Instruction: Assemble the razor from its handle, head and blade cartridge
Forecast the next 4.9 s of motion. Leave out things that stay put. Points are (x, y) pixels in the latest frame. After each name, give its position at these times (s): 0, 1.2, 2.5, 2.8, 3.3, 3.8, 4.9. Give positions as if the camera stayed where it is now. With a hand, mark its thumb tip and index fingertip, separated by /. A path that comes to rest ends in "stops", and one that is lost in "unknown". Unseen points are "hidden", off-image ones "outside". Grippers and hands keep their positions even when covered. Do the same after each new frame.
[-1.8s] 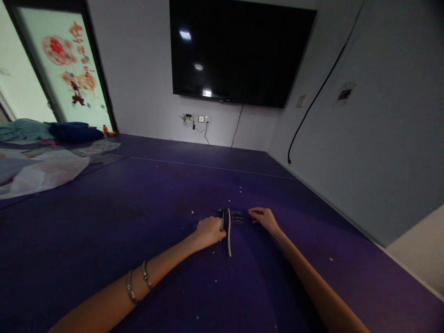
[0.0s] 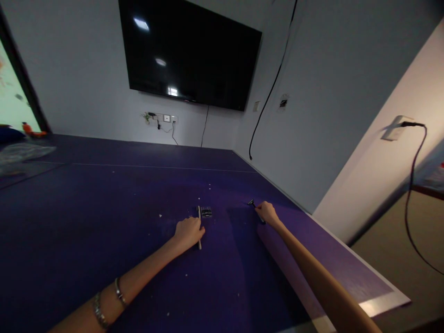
long white curved handle: (200, 228) (222, 215) (266, 216) (263, 217) stops
bunch of small dark metallic cartridges: (207, 213) (207, 213) (207, 213) (207, 213) (212, 220) (261, 200) (272, 212)
left hand: (203, 227)/(197, 230) (220, 221)/(214, 220) (206, 218)/(208, 205) (206, 219)/(208, 205) (213, 226)/(215, 208) (186, 219)/(186, 207) (182, 219)/(183, 212)
right hand: (257, 210)/(256, 211) (220, 205)/(219, 207) (262, 205)/(265, 211) (243, 205)/(241, 201) (218, 228)/(213, 214) (264, 205)/(259, 197) (275, 214)/(268, 204)

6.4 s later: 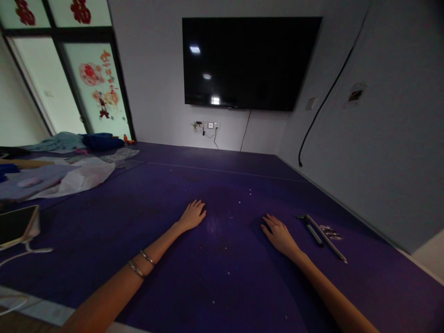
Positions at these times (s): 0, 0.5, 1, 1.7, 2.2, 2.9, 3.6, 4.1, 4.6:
black and silver razor: (312, 231) (312, 231) (312, 231) (313, 225) (294, 210) (248, 207) (223, 212) stops
left hand: (206, 212)/(205, 205) (205, 211)/(205, 205) (205, 211)/(204, 205) (204, 211)/(204, 205) (224, 206)/(227, 206) (248, 208)/(246, 217) (224, 212)/(220, 215) (225, 213)/(220, 216) (226, 216)/(221, 220)
right hand: (262, 226)/(262, 219) (264, 224)/(262, 217) (312, 227)/(311, 227) (316, 236)/(311, 235) (292, 218)/(290, 224) (249, 218)/(245, 218) (264, 225)/(264, 234) (277, 227)/(276, 234) (325, 231)/(333, 241)

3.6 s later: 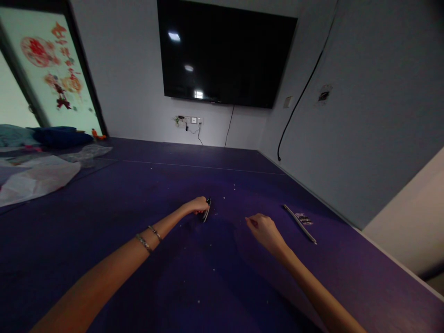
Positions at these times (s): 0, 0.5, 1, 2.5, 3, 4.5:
long white curved handle: (300, 224) (300, 224) (300, 224) (288, 221) (236, 212) (223, 216)
right hand: (248, 218)/(247, 227) (259, 219)/(258, 226) (299, 218)/(306, 226) (286, 220)/(292, 230) (237, 213)/(240, 220) (222, 215)/(224, 223)

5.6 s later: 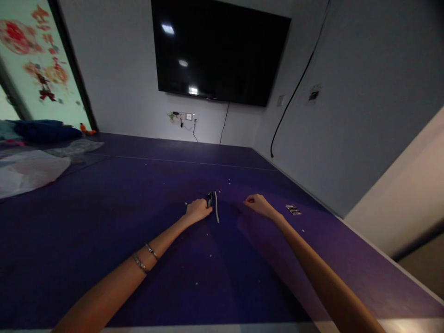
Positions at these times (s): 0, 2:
left hand: (212, 208)/(207, 211) (204, 198)/(201, 207)
right hand: (245, 202)/(244, 205) (296, 211)/(285, 203)

